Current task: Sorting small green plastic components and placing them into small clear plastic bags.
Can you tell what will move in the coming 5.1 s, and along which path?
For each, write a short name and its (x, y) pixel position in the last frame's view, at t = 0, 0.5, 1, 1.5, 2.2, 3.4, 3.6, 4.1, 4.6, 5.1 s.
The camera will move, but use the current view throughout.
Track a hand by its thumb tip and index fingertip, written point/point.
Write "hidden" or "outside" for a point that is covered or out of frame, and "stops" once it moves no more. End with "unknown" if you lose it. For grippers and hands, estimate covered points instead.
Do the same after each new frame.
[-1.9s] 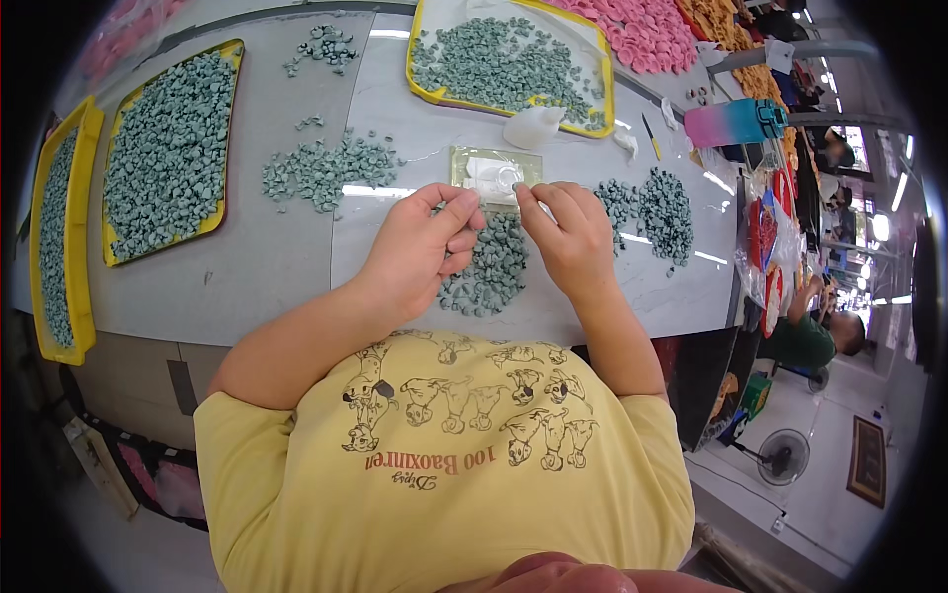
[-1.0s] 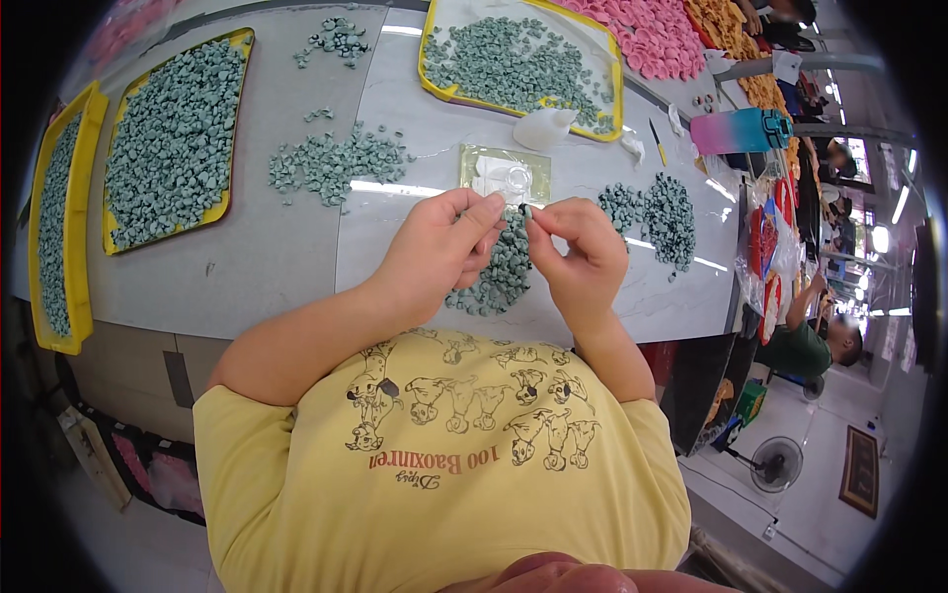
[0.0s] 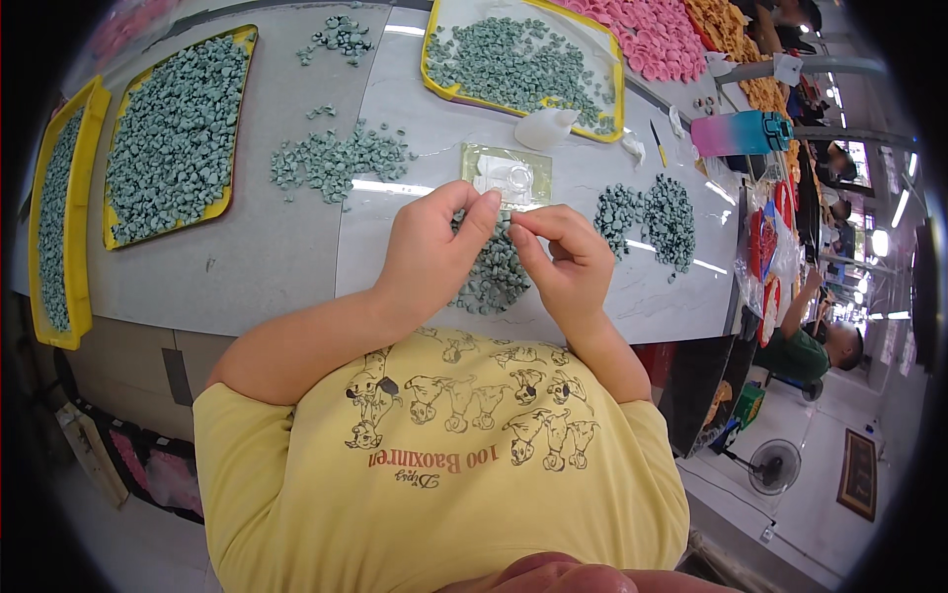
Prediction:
small green plastic piece: hidden hidden hidden hidden (528, 229) (527, 185) (523, 186) (537, 194) (521, 210) (501, 216)
left hand: (497, 200)/(480, 225) (501, 203)/(482, 230) (516, 210)/(495, 229) (520, 226)/(523, 244) (517, 228)/(528, 248) (491, 207)/(501, 206) (498, 205)/(499, 203) (497, 202)/(502, 206) (490, 187)/(480, 221) (491, 190)/(474, 231)
right hand: (517, 233)/(518, 217) (515, 239)/(514, 220) (535, 239)/(534, 220) (598, 239)/(595, 226) (542, 241)/(542, 222) (542, 207)/(540, 190) (539, 206)/(535, 190) (544, 204)/(547, 199) (527, 222)/(533, 220) (505, 237)/(511, 225)

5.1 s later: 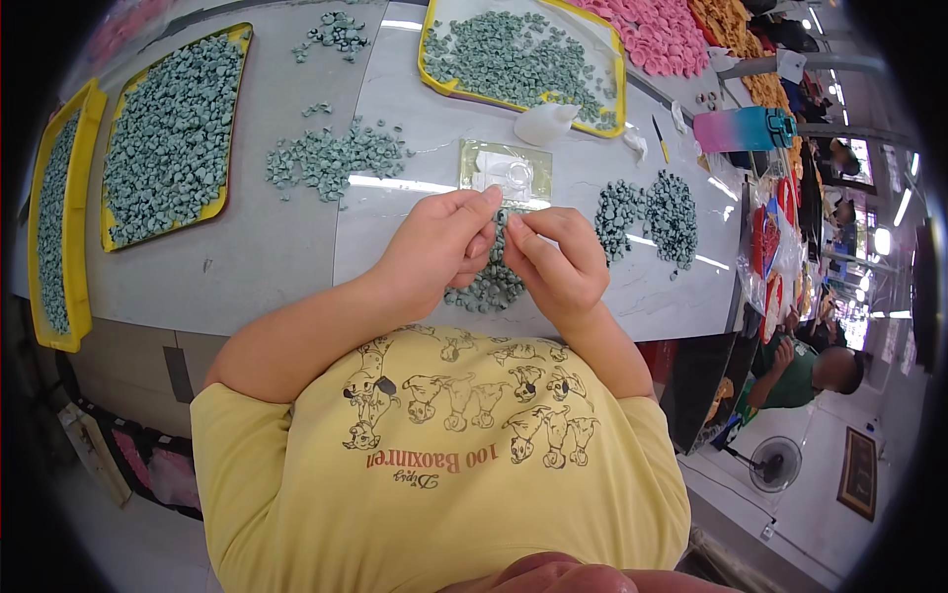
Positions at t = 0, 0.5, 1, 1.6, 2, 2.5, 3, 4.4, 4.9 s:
small green plastic piece: hidden hidden hidden (603, 190) (588, 187) (542, 189) (525, 183) (538, 208) (514, 218)
left hand: (495, 189)/(477, 231) (491, 194)/(484, 236) (508, 208)/(483, 250) (505, 208)/(477, 255) (503, 209)/(465, 260) (489, 212)/(487, 251) (490, 212)/(500, 219) (490, 190)/(491, 218) (492, 191)/(474, 240)
right hand: (509, 237)/(516, 225) (492, 237)/(506, 237) (604, 192)/(600, 181) (608, 194)/(611, 185) (592, 195)/(597, 189) (549, 202)/(553, 188) (537, 207)/(535, 189) (545, 221)/(552, 211) (515, 243)/(520, 230)

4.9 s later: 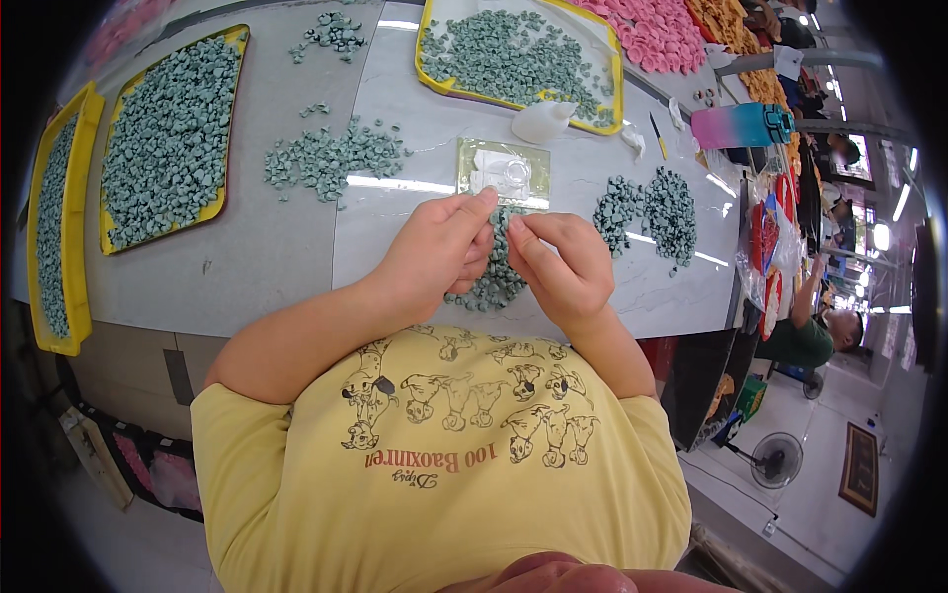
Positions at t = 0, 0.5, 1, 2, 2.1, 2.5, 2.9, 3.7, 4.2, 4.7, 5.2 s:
small green plastic piece: (512, 216) (497, 221) (492, 222) hidden hidden hidden hidden hidden hidden hidden hidden
small green plastic piece: hidden hidden hidden (579, 240) (578, 241) (524, 218) (513, 217) (514, 173) (530, 189) (507, 206) (495, 211)
left hand: (491, 190)/(473, 239) (487, 192)/(477, 240) (483, 195)/(469, 236) (510, 217)/(502, 250) (507, 212)/(506, 241) (509, 220)/(520, 238) (502, 217)/(512, 234) (489, 204)/(502, 212) (484, 194)/(478, 209) (482, 182)/(465, 221) (483, 186)/(467, 224)
right hand: (514, 242)/(519, 228) (501, 241)/(506, 232) (492, 235)/(497, 226) (585, 245)/(581, 232) (584, 245)/(579, 232) (523, 236)/(537, 218) (520, 239)/(521, 220) (531, 199)/(523, 177) (536, 200)/(533, 194) (509, 225)/(513, 214) (498, 228)/(502, 220)

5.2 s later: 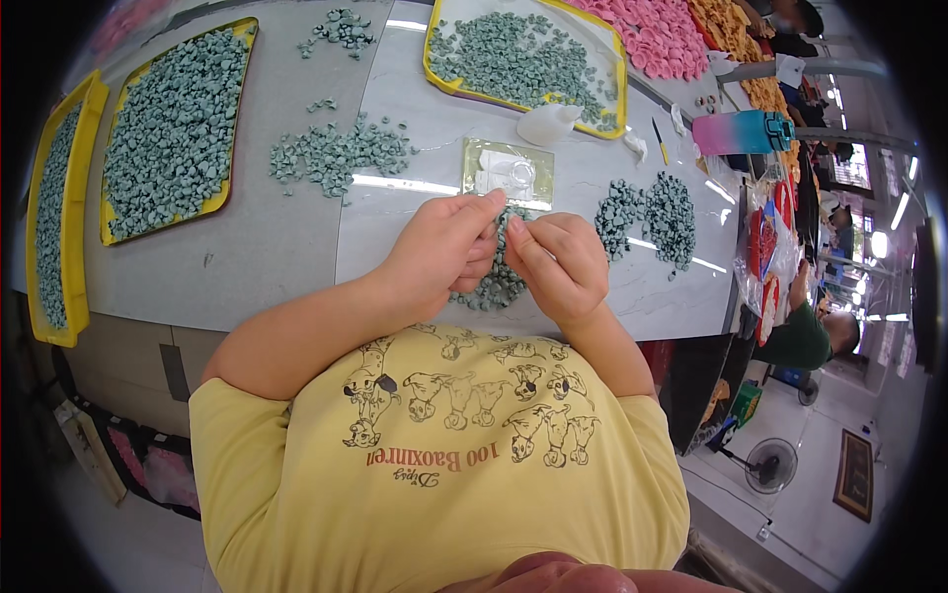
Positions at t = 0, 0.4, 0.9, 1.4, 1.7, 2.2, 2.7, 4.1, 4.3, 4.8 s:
small green plastic piece: hidden hidden hidden (603, 197) (592, 189) (565, 188) (540, 186) (529, 183) stops
left hand: (500, 193)/(483, 230) (503, 193)/(488, 234) (506, 197)/(490, 237) (503, 201)/(481, 243) (502, 200)/(484, 239) (500, 202)/(491, 232) (504, 228)/(495, 248) (498, 213)/(504, 218) (498, 212)/(507, 213) (502, 211)/(507, 203)
right hand: (513, 235)/(518, 228) (509, 234)/(514, 232) (613, 196)/(608, 186) (608, 206)/(606, 192) (595, 199)/(598, 185) (571, 199)/(577, 191) (551, 207)/(550, 189) (542, 206)/(537, 188) stops

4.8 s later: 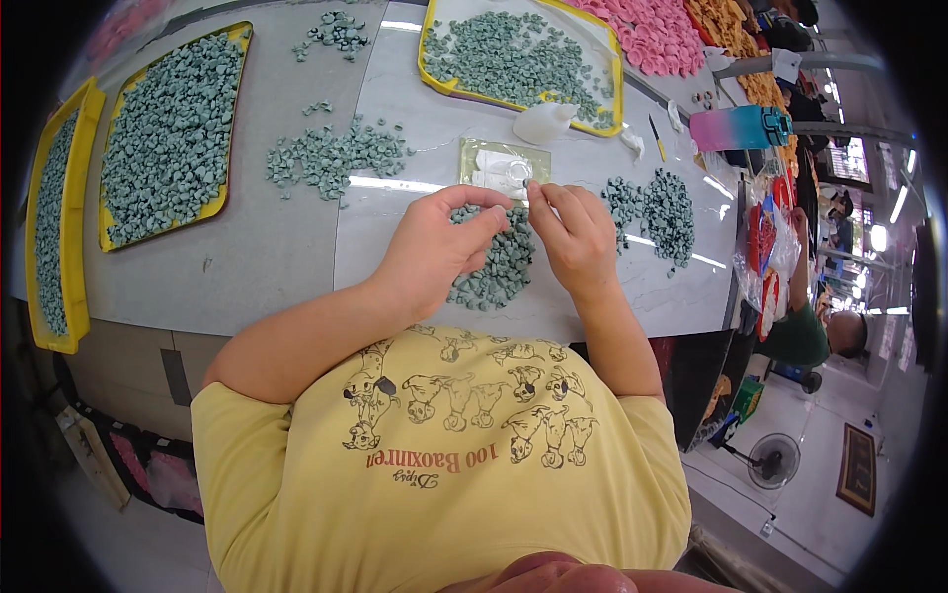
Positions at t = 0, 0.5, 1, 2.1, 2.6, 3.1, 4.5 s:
small green plastic piece: (527, 182) (546, 184) (538, 179) (532, 201) (518, 211) (515, 219) hidden
left hand: (501, 213)/(507, 205) (496, 205)/(498, 196) (499, 206)/(501, 203) (495, 192)/(496, 220) (496, 194)/(488, 235) (505, 200)/(501, 233) (510, 210)/(525, 220)
right hand: (542, 208)/(536, 188) (552, 198)/(554, 190) (546, 199)/(548, 183) (537, 214)/(537, 211) (521, 228)/(526, 218) (513, 234)/(521, 227) (531, 226)/(534, 210)

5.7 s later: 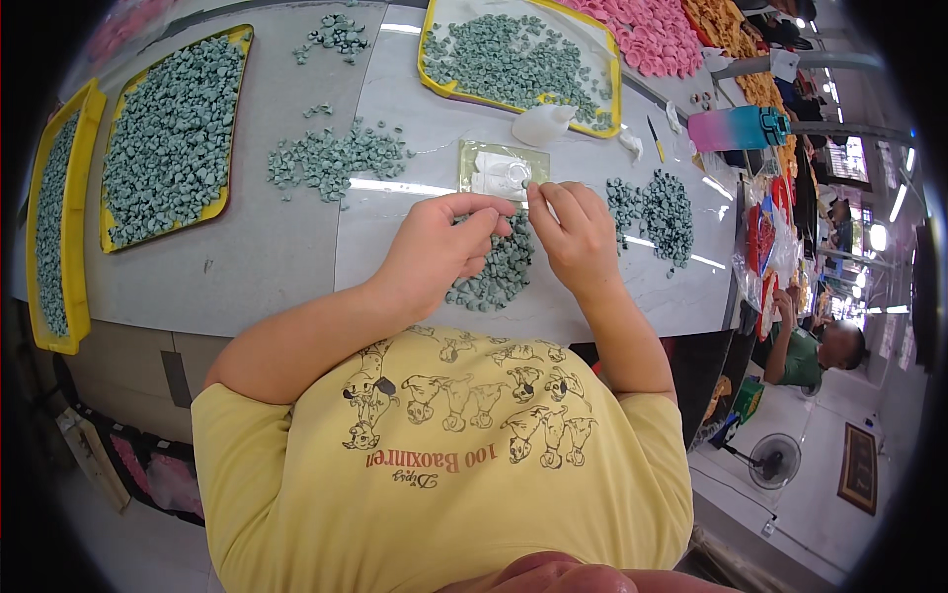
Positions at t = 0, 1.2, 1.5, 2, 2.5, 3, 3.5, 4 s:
small green plastic piece: (526, 184) (554, 203) (538, 212) (514, 217) (506, 222) (505, 225) (498, 226) (527, 223)
left hand: (495, 214)/(512, 215) (498, 190)/(485, 225) (499, 190)/(484, 228) (494, 192)/(481, 229) (496, 197)/(478, 239) (496, 196)/(490, 239) (490, 200)/(480, 237) (515, 204)/(518, 244)
right hand: (543, 208)/(536, 191) (566, 211)/(565, 217) (543, 224)/(550, 223) (520, 234)/(524, 225) (511, 241)/(518, 230) (507, 243)/(514, 231) (498, 241)/(506, 234) (531, 236)/(541, 226)

